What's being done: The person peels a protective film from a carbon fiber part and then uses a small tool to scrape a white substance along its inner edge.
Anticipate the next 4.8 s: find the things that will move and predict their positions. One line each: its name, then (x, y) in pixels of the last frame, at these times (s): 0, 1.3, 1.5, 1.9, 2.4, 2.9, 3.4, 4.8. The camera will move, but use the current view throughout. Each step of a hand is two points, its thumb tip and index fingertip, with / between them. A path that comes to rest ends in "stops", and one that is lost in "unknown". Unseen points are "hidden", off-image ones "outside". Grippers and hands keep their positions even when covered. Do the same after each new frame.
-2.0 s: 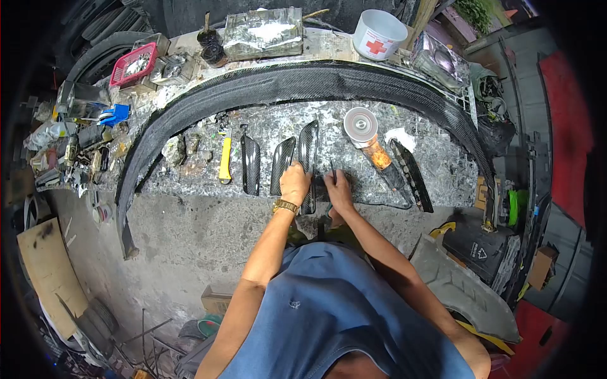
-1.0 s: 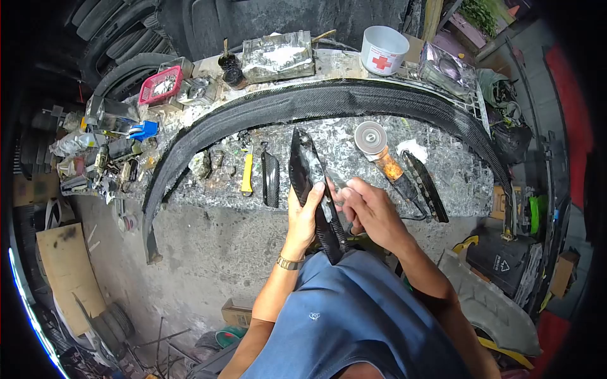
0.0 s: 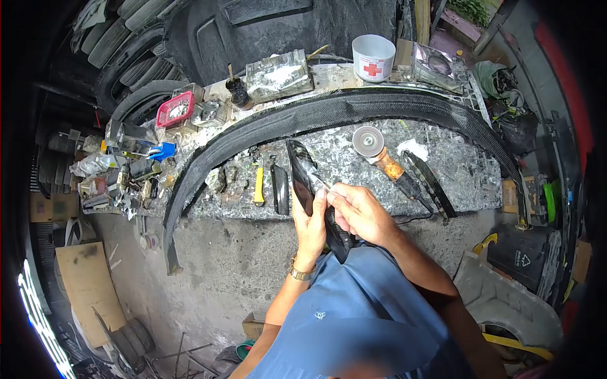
long carbon fiber trim piece with white strip: (317, 197) (327, 191) (328, 190) (333, 189) (333, 189) (333, 195) (333, 196) (337, 184)
small metal scraper blade: (323, 184) (338, 181) (338, 180) (340, 172) (343, 180) (346, 188) (342, 183) (354, 169)
left hand: (322, 192)/(308, 175) (331, 185)/(323, 171) (333, 182)/(323, 168) (337, 178)/(328, 163) (336, 183)/(332, 172) (324, 192)/(318, 166) (341, 189)/(329, 175) (304, 177)/(320, 151)
right hand: (331, 195)/(339, 209) (340, 181)/(340, 196) (342, 177)/(345, 186) (347, 177)/(353, 179) (359, 174)/(355, 180) (348, 187)/(351, 191) (345, 187)/(347, 195) (357, 171)/(358, 167)

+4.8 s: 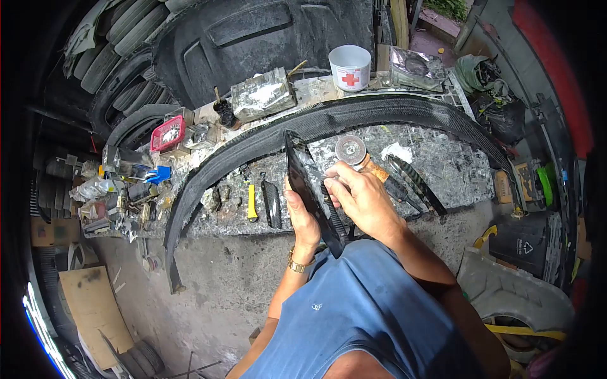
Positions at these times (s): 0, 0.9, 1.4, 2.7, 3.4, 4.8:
left hand: (281, 190)/(297, 164) (334, 186)/(312, 167) (336, 182)/(313, 161) (329, 183)/(317, 162) (313, 178)/(301, 160) (313, 190)/(307, 169)
right hand: (328, 179)/(330, 176) (336, 173)/(342, 176) (336, 172)/(343, 170) (336, 173)/(344, 171) (326, 173)/(329, 179) (325, 183)/(329, 182)

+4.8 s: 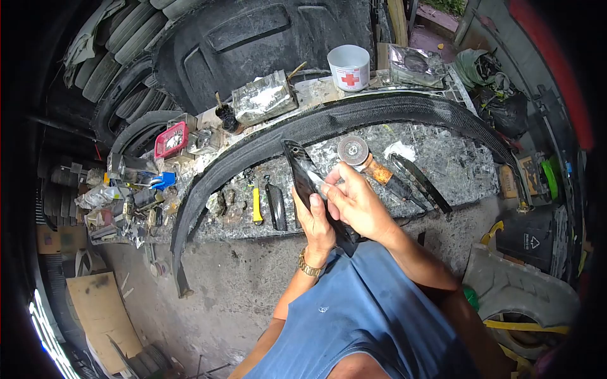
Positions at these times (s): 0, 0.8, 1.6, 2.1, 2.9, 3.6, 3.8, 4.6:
long carbon fiber trim piece with white strip: (317, 195) (317, 199) (320, 202) (303, 207) (263, 213) (252, 217) (261, 215) (269, 218)
small metal scraper blade: (319, 182) (317, 183) (323, 159) (323, 190) (268, 207) (252, 206) (263, 199) hidden
left hand: (314, 193)/(307, 171) (311, 197)/(305, 175) (289, 198)/(305, 172) (265, 199)/(314, 195) (254, 202)/(256, 194) (243, 207)/(241, 188) (258, 203)/(256, 197) (224, 214)/(258, 189)
right hand: (325, 185)/(329, 184) (324, 181)/(331, 181) (315, 172)/(325, 155) (326, 187)/(321, 188) (277, 211)/(277, 206) (264, 207)/(269, 202) (275, 203)/(279, 199) (341, 185)/(342, 183)

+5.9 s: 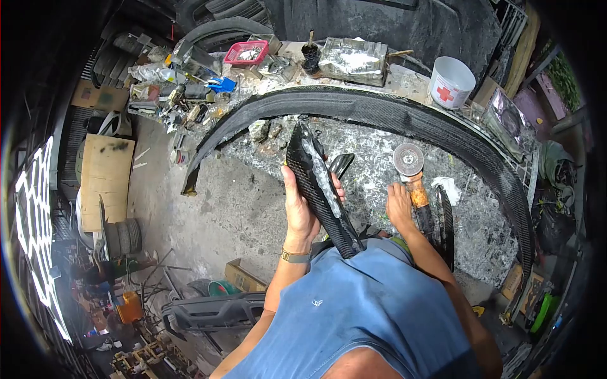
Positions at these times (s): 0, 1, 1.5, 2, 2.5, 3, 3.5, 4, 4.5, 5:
long carbon fiber trim piece with white strip: (320, 188) (295, 197) (301, 230) (308, 242) (315, 248) (315, 249) (314, 252) stops
small metal scraper blade: hidden (377, 187) (340, 235) (342, 246) (345, 245) (346, 253) (343, 256) stops
left hand: (277, 167)/(324, 156) (311, 164)/(310, 196) (331, 205)/(321, 236) (341, 216)/(331, 247) (345, 224)/(329, 254) (344, 224)/(330, 254) (345, 229)/(331, 256) stops
right hand: (389, 195)/(389, 185) (382, 196)/(378, 192) (356, 238)/(353, 230) (357, 247)/(356, 243) (366, 251)/(360, 245) (360, 256)/(361, 252) (360, 260)/(356, 252) (362, 262)/(358, 253) (359, 261)/(355, 255) (364, 258)/(356, 252)

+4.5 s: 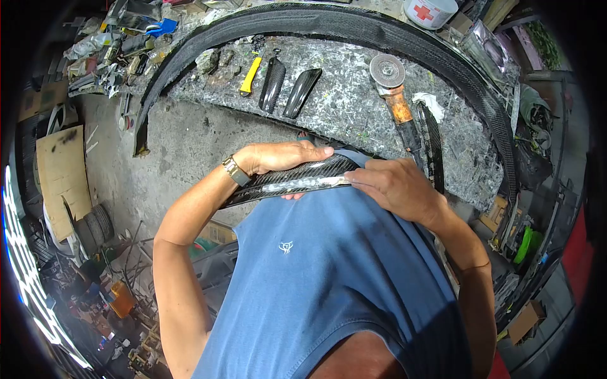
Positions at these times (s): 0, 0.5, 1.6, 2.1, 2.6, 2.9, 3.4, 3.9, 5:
small metal scraper blade: (334, 180) (336, 177) (330, 176) (334, 174) (338, 171) (335, 172) (330, 173) (333, 174) (345, 163)
right hand: (359, 180)/(353, 173) (367, 176)/(356, 168) (359, 177)/(349, 169) (360, 174)/(354, 166) (362, 171)/(356, 164) (360, 173)/(352, 165) (355, 172)/(349, 164) (363, 172)/(354, 162) (370, 163)/(360, 152)

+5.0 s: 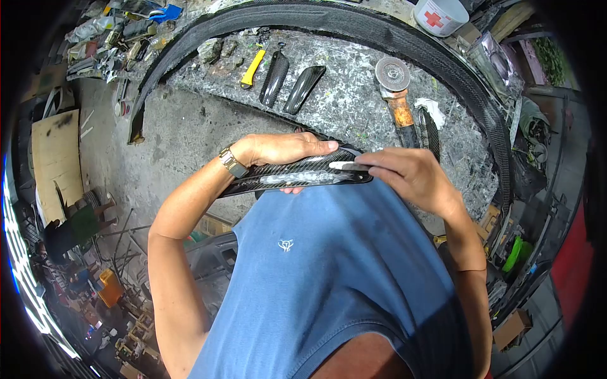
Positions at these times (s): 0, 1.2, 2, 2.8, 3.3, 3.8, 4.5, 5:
long carbon fiber trim piece with white strip: (296, 173) (300, 173) (300, 173) (296, 173) (307, 170) (297, 176) (280, 131) (278, 122)
small metal scraper blade: (349, 166) (338, 173) (334, 176) (338, 166) (381, 135) (402, 152) (385, 147) hidden
left hand: (338, 140)/(319, 180) (344, 139)/(322, 179) (344, 140)/(324, 178) (341, 140)/(317, 179) (344, 138)/(322, 176) (346, 153)/(326, 175) (294, 138)/(296, 128) (291, 131)/(293, 125)
right hand: (374, 168)/(364, 156) (368, 177)/(352, 166) (361, 182)/(355, 172) (364, 174)/(353, 165) (385, 145)/(384, 140) (380, 152)/(393, 168) (376, 140)/(382, 134) (391, 135)/(397, 140)

